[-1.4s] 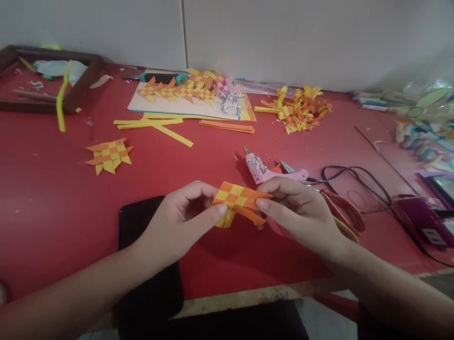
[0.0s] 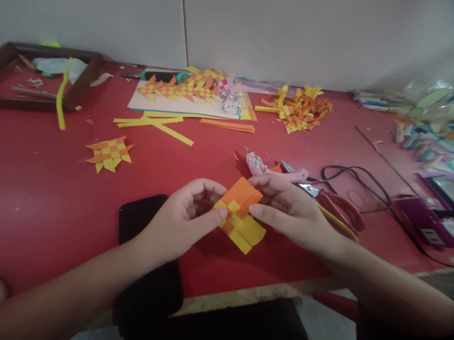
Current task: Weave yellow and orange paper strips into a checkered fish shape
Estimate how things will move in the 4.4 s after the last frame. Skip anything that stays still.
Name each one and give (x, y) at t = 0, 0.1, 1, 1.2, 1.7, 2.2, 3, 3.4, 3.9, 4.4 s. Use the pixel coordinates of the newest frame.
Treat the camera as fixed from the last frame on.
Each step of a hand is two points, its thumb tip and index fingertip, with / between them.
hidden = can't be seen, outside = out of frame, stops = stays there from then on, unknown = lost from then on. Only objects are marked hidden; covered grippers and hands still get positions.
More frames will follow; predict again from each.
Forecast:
woven yellow and orange paper piece: (239, 214) (242, 226) (243, 228) (244, 237) (231, 212) (228, 205) (225, 197) (226, 201) (217, 191) (215, 184)
pink hot glue gun: (264, 170) (264, 170) (264, 170) (264, 170) (268, 175) (290, 160) (311, 152) stops
scissors with yellow and red handles: (326, 204) (326, 204) (326, 204) (326, 204) (326, 204) (326, 204) (328, 213) (329, 217) (285, 216) (269, 199)
left hand: (231, 209)/(226, 199) (236, 221)/(233, 210) (233, 210)/(232, 212) (228, 212)/(233, 208) (227, 207)/(225, 201) (220, 198)/(214, 193) (217, 196)/(210, 189) (219, 200)/(213, 191) (209, 193)/(208, 181) (208, 187)/(204, 167)
right hand: (248, 207)/(245, 186) (247, 204)/(247, 191) (246, 212)/(244, 213) (246, 219)/(245, 218) (296, 172)/(284, 156) (318, 156)/(307, 153) unknown

